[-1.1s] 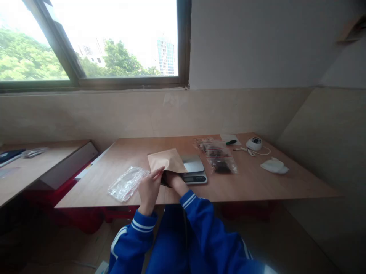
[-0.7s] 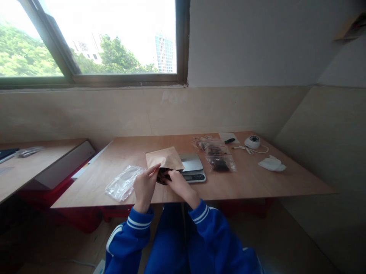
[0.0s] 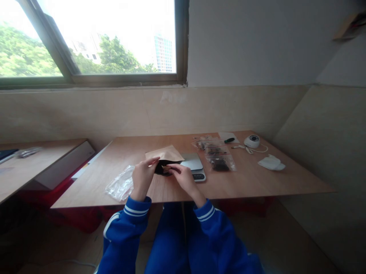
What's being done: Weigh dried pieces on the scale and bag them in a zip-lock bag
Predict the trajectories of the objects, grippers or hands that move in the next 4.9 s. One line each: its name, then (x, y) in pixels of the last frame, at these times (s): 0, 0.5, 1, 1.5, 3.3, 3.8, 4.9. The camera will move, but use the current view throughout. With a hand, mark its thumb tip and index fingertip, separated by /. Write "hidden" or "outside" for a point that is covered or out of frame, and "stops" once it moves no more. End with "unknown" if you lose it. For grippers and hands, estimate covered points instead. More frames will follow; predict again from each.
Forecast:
dried brown peel pieces: (166, 168) (173, 160) (196, 153) (189, 161) stops
left hand: (157, 161)/(158, 158) (159, 153)/(159, 151) (157, 148)/(157, 147) (158, 151)/(159, 150) (158, 165)/(159, 162) (157, 162)/(158, 159) (157, 160)/(157, 158)
right hand: (169, 169)/(165, 165) (175, 163)/(174, 159) (197, 155)/(196, 152) (191, 161)/(189, 158) unknown

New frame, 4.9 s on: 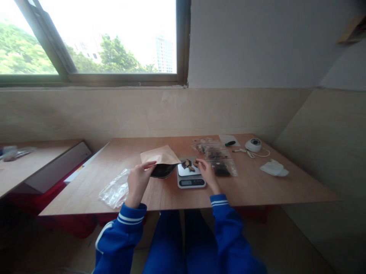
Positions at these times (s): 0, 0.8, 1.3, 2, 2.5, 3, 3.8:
left hand: (154, 165)/(154, 163) (155, 167)/(156, 165) (155, 177)/(157, 173) (153, 172)/(155, 169) (154, 163)/(155, 161) (149, 160)/(150, 159) (148, 163)/(148, 161)
right hand: (199, 164)/(196, 161) (171, 179)/(160, 176) unknown

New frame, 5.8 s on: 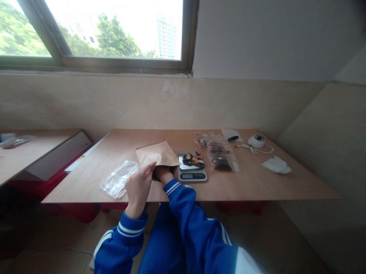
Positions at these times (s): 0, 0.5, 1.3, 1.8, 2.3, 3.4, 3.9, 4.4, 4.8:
dried brown peel pieces: hidden hidden (161, 171) (181, 153) stops
left hand: (152, 168)/(152, 163) (149, 165)/(149, 160) (148, 165)/(147, 161) (144, 167)/(145, 163) (144, 168)/(145, 164) (145, 163)/(145, 159) (148, 171)/(148, 166) (147, 170)/(145, 165) (144, 163)/(143, 160)

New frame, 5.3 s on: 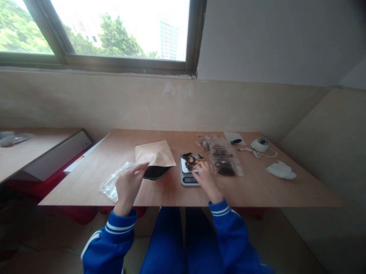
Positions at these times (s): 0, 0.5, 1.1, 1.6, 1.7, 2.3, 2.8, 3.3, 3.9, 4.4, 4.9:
clear zip-lock bag with red seal: (114, 182) (114, 182) (114, 182) (121, 179) (125, 179) (201, 176) (177, 176) (175, 177) (180, 176) (178, 175) (185, 171)
bunch of dried brown peel pieces: (193, 161) (193, 161) (193, 161) (193, 161) (193, 161) (193, 161) (193, 161) (193, 162) (192, 160) (198, 153) (189, 153)
left hand: (146, 168)/(145, 164) (147, 168)/(147, 165) (151, 171)/(154, 165) (128, 181)/(129, 181) (125, 178)/(125, 179) (195, 189)/(196, 184) (169, 169)/(166, 172) (166, 169)/(164, 174) (173, 168)/(169, 175) (170, 166)/(169, 173) (177, 162)/(175, 167)
right hand: (193, 170)/(194, 170) (195, 171)/(192, 167) (229, 184)/(224, 181) (231, 184)/(226, 183) (231, 184)/(226, 182) (207, 181)/(201, 183) (195, 170)/(198, 153) (195, 164)/(193, 158) (196, 161)/(194, 156) (196, 153)/(194, 148) (186, 148)/(185, 146)

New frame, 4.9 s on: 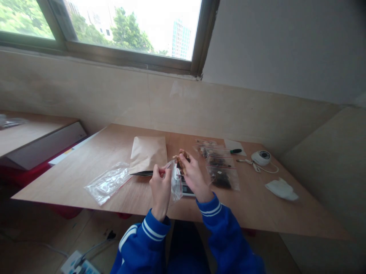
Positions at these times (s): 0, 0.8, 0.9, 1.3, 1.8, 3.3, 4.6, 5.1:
clear zip-lock bag with red seal: (174, 181) (166, 183) (165, 183) (165, 185) (156, 184) (173, 181) hidden (149, 184)
bunch of dried brown peel pieces: (182, 161) (165, 178) (164, 178) (163, 179) (157, 178) (172, 173) hidden (153, 181)
left hand: (169, 168)/(166, 174) (156, 168)/(155, 174) (157, 168)/(155, 174) (156, 172)/(156, 177) (148, 172)/(148, 175) (166, 167)/(166, 167) unknown
right hand: (181, 154)/(180, 151) (167, 168)/(161, 168) (169, 166)/(160, 166) (175, 160)/(168, 156) (176, 176)/(180, 162) (174, 166)/(174, 163) (173, 173)/(168, 164) (168, 177)/(166, 176)

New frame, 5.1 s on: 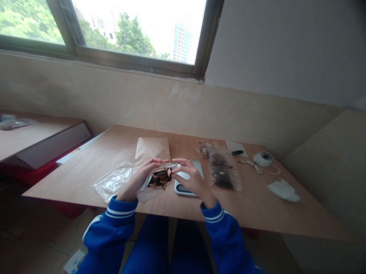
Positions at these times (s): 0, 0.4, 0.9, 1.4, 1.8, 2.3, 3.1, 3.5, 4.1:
clear zip-lock bag with red seal: (157, 181) (156, 181) (161, 178) (168, 173) (169, 173) (170, 175) (175, 175) (178, 183) (180, 189)
bunch of dried brown peel pieces: (160, 178) (160, 176) (166, 179) (167, 176) (169, 176) (169, 178) (177, 178) (180, 188) (181, 193)
small dark dried peel piece: hidden (185, 160) (185, 160) (185, 160) (190, 156) (194, 152) hidden hidden hidden
right hand: (172, 176)/(171, 175) (173, 174)/(168, 171) (181, 165)/(181, 165) (190, 162)/(186, 156) (183, 167)/(180, 161) (192, 155)/(191, 149) (187, 162)/(186, 156) (192, 174)/(189, 174) (199, 181)/(197, 180)

